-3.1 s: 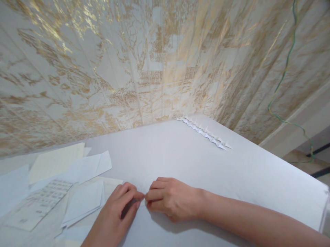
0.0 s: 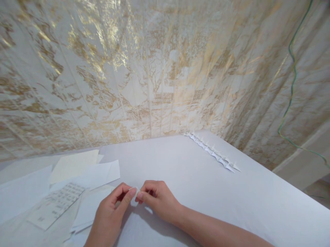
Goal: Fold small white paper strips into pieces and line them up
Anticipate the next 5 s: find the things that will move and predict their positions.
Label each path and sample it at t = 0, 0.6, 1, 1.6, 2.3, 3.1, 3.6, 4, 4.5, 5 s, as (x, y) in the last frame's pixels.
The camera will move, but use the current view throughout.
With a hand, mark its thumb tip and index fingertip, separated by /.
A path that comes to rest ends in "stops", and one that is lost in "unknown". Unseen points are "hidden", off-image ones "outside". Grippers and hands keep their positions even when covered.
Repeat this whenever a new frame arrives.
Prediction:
small folded white paper: (136, 196) (137, 195) (139, 198) (140, 202) (140, 198) (141, 202) (141, 201) (143, 201) (144, 202) (145, 203)
left hand: (137, 190)/(134, 203) (136, 189)/(134, 196) (137, 191)/(134, 203) (139, 193)/(138, 200) (137, 194)/(134, 196) (138, 204)/(143, 201) (138, 199)/(139, 204) (141, 203)/(140, 205) (141, 198)/(140, 204) (143, 198)/(144, 204)
right hand: (137, 197)/(138, 206) (138, 194)/(141, 205) (141, 189)/(139, 197) (138, 195)/(145, 200) (145, 196)/(137, 197) (147, 200)/(141, 202) (146, 202)/(141, 201) (146, 198)/(143, 202) (149, 195)/(145, 199) (148, 198)/(147, 199)

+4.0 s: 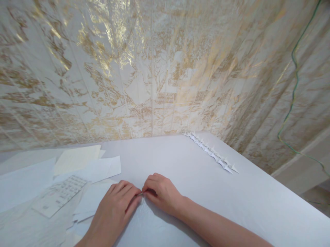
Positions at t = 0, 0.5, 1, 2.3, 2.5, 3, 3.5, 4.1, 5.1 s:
small folded white paper: (142, 196) (143, 197) (144, 198) (138, 195) (137, 198) (141, 192) (137, 191) (139, 194) (138, 194)
left hand: (140, 197)/(139, 200) (140, 193)/(139, 199) (143, 193)/(143, 199) (140, 195)/(141, 187) (138, 189)/(138, 194) (142, 185)/(140, 184) (144, 185)/(144, 189) (147, 187)/(145, 194) (147, 197)/(150, 194)
right hand: (145, 193)/(142, 197) (149, 190)/(145, 194) (147, 194)/(146, 195) (142, 194)/(142, 195) (141, 194)/(142, 195) (141, 188)/(147, 191) (142, 187)/(140, 192) (143, 188)/(144, 194) (144, 190)/(140, 194)

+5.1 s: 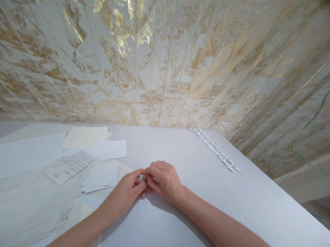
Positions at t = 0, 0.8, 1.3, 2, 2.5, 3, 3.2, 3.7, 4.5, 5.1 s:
small folded white paper: (142, 178) (145, 175) (145, 176) (148, 174) (146, 177) (148, 173) (149, 173) (148, 186) (150, 185) (147, 187)
left hand: (151, 181)/(153, 179) (149, 170)/(150, 180) (149, 171)/(148, 182) (154, 177)/(152, 178) (153, 174)/(151, 183) (153, 174)/(156, 178) (152, 173)/(149, 178) (145, 197)/(149, 191) (147, 185)/(148, 191) (142, 184)/(144, 190)
right hand: (148, 175)/(144, 178) (148, 170)/(147, 171) (148, 167)/(149, 173) (149, 165)/(154, 172) (153, 160)/(152, 175) (153, 161)/(155, 171) (154, 161)/(156, 170) (157, 176)/(151, 173) (150, 187)/(150, 182) (149, 183)/(149, 185)

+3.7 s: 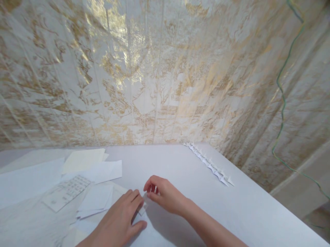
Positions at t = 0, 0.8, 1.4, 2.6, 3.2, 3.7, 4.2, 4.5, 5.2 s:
small folded white paper: (143, 207) (144, 206) (142, 209) (143, 203) (142, 206) (141, 201) (142, 197) (141, 198) (144, 195)
left hand: (139, 220)/(144, 212) (141, 206)/(142, 213) (137, 206)/(139, 212) (142, 198)/(143, 204) (143, 197)/(144, 201) (142, 189)/(141, 187) (151, 201)/(150, 200) (150, 199)/(151, 200) (148, 193)/(150, 200)
right hand: (151, 195)/(145, 193) (145, 209)/(145, 203) (144, 204)/(143, 206) (145, 200)/(146, 200) (143, 203)/(144, 200) (143, 195)/(147, 196) (145, 197)/(142, 196) (146, 196)/(140, 201) (146, 193)/(144, 193)

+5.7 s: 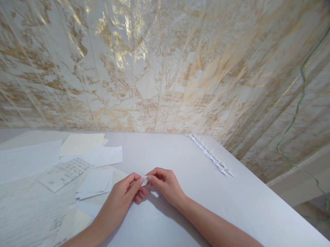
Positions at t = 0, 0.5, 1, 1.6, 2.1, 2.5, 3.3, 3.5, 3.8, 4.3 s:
left hand: (146, 177)/(146, 189) (147, 177)/(145, 189) (149, 180)/(148, 190) (149, 182)/(153, 187) (150, 181)/(149, 194) (148, 180)/(148, 194) (148, 177)/(146, 192) (148, 177)/(145, 192) (148, 177)/(146, 193) (147, 180)/(142, 178)
right hand: (147, 177)/(146, 182) (149, 171)/(151, 180) (145, 177)/(151, 183) (149, 175)/(153, 180) (147, 177)/(150, 185) (146, 179)/(150, 184) (146, 184)/(144, 184) (145, 185)/(144, 185) (146, 183)/(144, 185) (147, 178)/(147, 179)

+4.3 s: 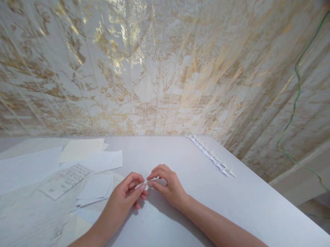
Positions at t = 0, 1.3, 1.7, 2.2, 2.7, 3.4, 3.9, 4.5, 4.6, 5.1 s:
left hand: (148, 184)/(142, 182) (146, 186)/(142, 191) (146, 188)/(143, 191) (143, 183)/(140, 187) (146, 184)/(141, 190) stops
right hand: (147, 182)/(147, 183) (146, 182)/(150, 188) (146, 185)/(149, 189) (144, 184)/(148, 187) (146, 183)/(147, 179) (146, 183)/(149, 185) (147, 184)/(149, 186) (148, 183)/(150, 186) stops

